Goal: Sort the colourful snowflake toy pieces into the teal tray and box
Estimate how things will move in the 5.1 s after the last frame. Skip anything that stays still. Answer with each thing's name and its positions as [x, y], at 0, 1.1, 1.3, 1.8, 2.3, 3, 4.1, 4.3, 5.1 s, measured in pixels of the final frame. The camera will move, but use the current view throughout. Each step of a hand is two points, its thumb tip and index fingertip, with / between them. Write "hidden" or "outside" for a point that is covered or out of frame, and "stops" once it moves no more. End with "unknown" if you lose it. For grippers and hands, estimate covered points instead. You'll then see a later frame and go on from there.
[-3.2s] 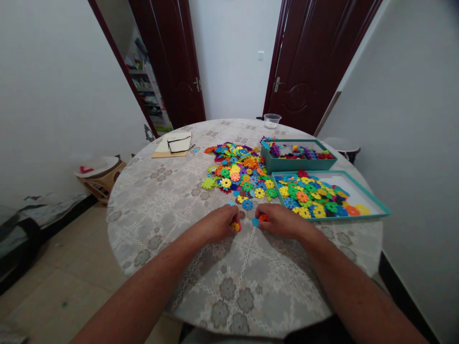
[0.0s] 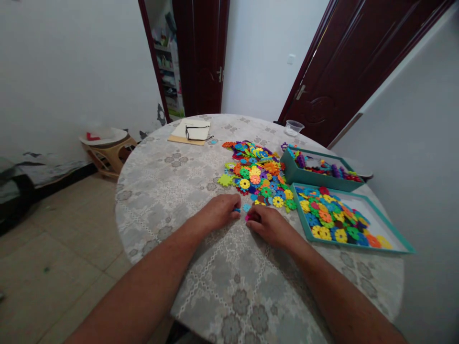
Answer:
small magenta disc: [248, 218] hidden hidden [268, 208] [269, 212] hidden hidden hidden hidden
small light blue disc: [246, 207] [248, 205] [250, 204] [257, 205] [261, 207] hidden hidden hidden hidden
left hand: [237, 216]/[238, 212] [248, 211]/[248, 207] [251, 211]/[250, 208] [258, 209]/[257, 205] [262, 213]/[259, 210] [257, 214]/[258, 199] [254, 208]/[266, 202] [256, 206]/[266, 198] [261, 214]/[260, 207]
right hand: [249, 221]/[250, 220] [269, 215]/[267, 211] [268, 214]/[266, 209] [264, 211]/[260, 203] [261, 214]/[261, 214] [326, 196]/[327, 191] [265, 212]/[265, 211] [265, 213]/[266, 212] [311, 197]/[310, 196]

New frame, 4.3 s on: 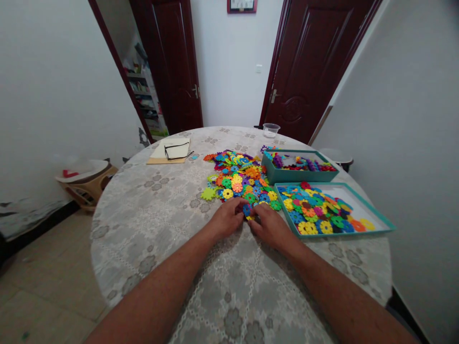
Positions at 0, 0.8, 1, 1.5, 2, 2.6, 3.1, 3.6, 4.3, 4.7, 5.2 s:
yellow snowflake piece: [264, 205] [264, 205] [264, 205] hidden hidden [265, 233] [263, 232] [257, 225] [256, 228] [252, 232] [254, 222]
left hand: [242, 215]/[250, 205] [247, 223]/[246, 215] [248, 222]/[246, 219] [244, 217]/[243, 212] [241, 218]/[241, 208] [244, 234]/[241, 215] [244, 230]/[240, 218] [244, 227]/[242, 220] [239, 219]/[241, 210] [240, 222]/[240, 216] [239, 223]/[241, 216]
right hand: [252, 221]/[253, 219] [291, 196]/[291, 195] [300, 193]/[299, 186] [251, 202]/[260, 189] [249, 216]/[243, 208] [265, 216]/[261, 211] [266, 236]/[264, 230] [254, 224]/[255, 224] [258, 231]/[255, 226] [255, 236]/[257, 232] [255, 225]/[250, 216]

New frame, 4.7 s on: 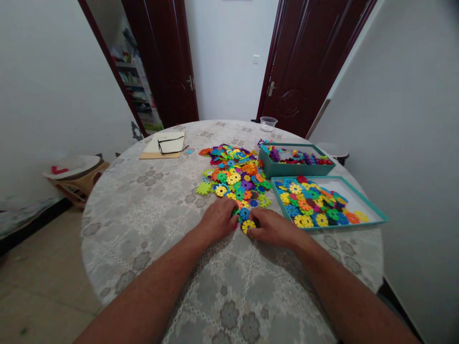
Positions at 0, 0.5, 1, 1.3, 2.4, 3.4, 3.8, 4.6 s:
yellow snowflake piece: [248, 226] [250, 217] [256, 217] [290, 191] hidden hidden hidden hidden
green snowflake piece: hidden hidden hidden [270, 211] [266, 212] [247, 224] stops
left hand: [236, 217]/[237, 211] [235, 217]/[237, 211] [240, 219]/[246, 215] [238, 231]/[242, 218] [233, 221]/[234, 218] [233, 225]/[233, 224] [233, 225]/[236, 223] [233, 228]/[235, 226]
right hand: [250, 231]/[253, 227] [251, 220]/[246, 211] [251, 221]/[247, 218] [285, 191]/[281, 188] [270, 217]/[270, 217] [248, 228]/[247, 227] [247, 229]/[244, 226] [246, 234]/[240, 226]

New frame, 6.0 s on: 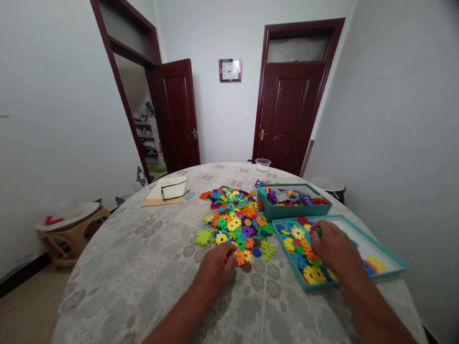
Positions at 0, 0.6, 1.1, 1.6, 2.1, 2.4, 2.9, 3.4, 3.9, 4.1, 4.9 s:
lime green gear pieces: [268, 250] [268, 250] [265, 261] [263, 271] [264, 276] [265, 281] [266, 287] [263, 282] [259, 278] [260, 274] [260, 265]
bunch of orange snowflake pieces: [242, 256] [242, 256] [242, 256] [243, 271] [242, 272] [241, 267] [239, 266] [234, 260] [234, 261] stops
left hand: [234, 256]/[238, 253] [233, 260]/[238, 246] [237, 270]/[241, 253] [243, 277]/[244, 263] [242, 276]/[241, 274] [241, 272]/[243, 270] [239, 272]/[245, 261] [230, 265]/[231, 266] [231, 267]/[233, 266] [235, 268]/[236, 266] [235, 271]/[237, 267]
right hand: [316, 231]/[314, 230] [273, 250]/[261, 232] [257, 258]/[252, 242] [264, 258]/[256, 253] [269, 274]/[268, 270] [270, 276]/[263, 272] [271, 280]/[264, 277] [260, 259]/[253, 252] [265, 277]/[266, 274] [265, 271]/[262, 264] [267, 271]/[262, 258]

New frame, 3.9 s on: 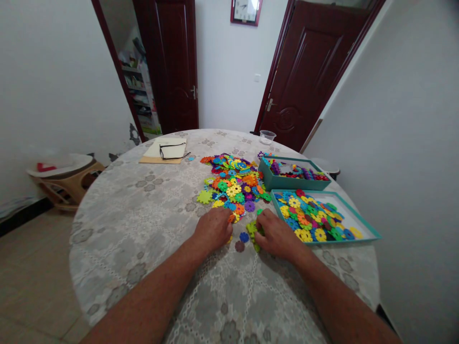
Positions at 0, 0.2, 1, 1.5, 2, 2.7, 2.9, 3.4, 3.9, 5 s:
lime green gear pieces: [253, 233] [255, 231] [256, 224] [253, 223] [282, 169] hidden hidden hidden hidden hidden
bunch of orange snowflake pieces: [232, 219] [233, 219] [234, 221] [233, 219] [234, 218] [241, 220] [245, 221] hidden hidden hidden
small dark blue disc: [244, 237] [244, 237] [244, 237] [244, 237] [244, 237] [244, 237] [244, 237] [244, 237] [244, 237] [293, 201]
left hand: [229, 223]/[230, 222] [232, 224]/[233, 223] [232, 226]/[233, 224] [232, 224]/[235, 220] [232, 223]/[234, 222] [241, 225]/[240, 223] [241, 226]/[241, 221] [222, 244]/[228, 233] [229, 238]/[231, 235] [226, 239]/[230, 234]
right hand: [259, 233]/[259, 231] [259, 229]/[256, 223] [261, 229]/[258, 218] [257, 231]/[253, 222] [288, 175]/[286, 167] [243, 224]/[237, 219] [247, 220]/[245, 223] [310, 198]/[310, 196] [246, 240]/[247, 237] [293, 204]/[291, 199]

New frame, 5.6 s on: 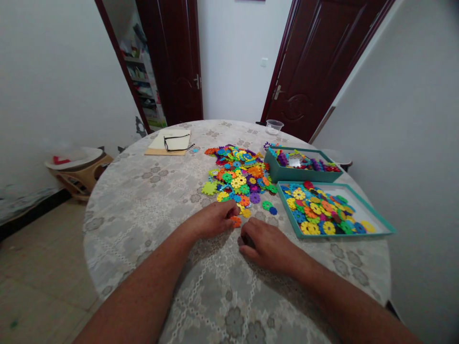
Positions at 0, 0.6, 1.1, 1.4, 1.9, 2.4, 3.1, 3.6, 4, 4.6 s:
small brown disc: [242, 241] [248, 219] hidden hidden hidden hidden hidden hidden hidden hidden
handful of mixed snowflake pieces: hidden hidden hidden hidden hidden [246, 209] [250, 219] [252, 219] [276, 198] hidden
left hand: [234, 223]/[235, 221] [245, 229]/[240, 227] [231, 203]/[232, 201] [231, 205]/[233, 200] [232, 212]/[237, 204] [244, 224]/[243, 209] [243, 227]/[247, 219] [246, 225]/[250, 218] [239, 223]/[240, 216] [230, 237]/[235, 222]
right hand: [244, 247]/[245, 243] [249, 227]/[246, 222] [300, 193]/[298, 192] [289, 194]/[282, 190] [268, 214]/[262, 211] [256, 205]/[250, 196] [256, 226]/[246, 214] [253, 225]/[248, 218] [276, 202]/[274, 200] [325, 190]/[326, 180]

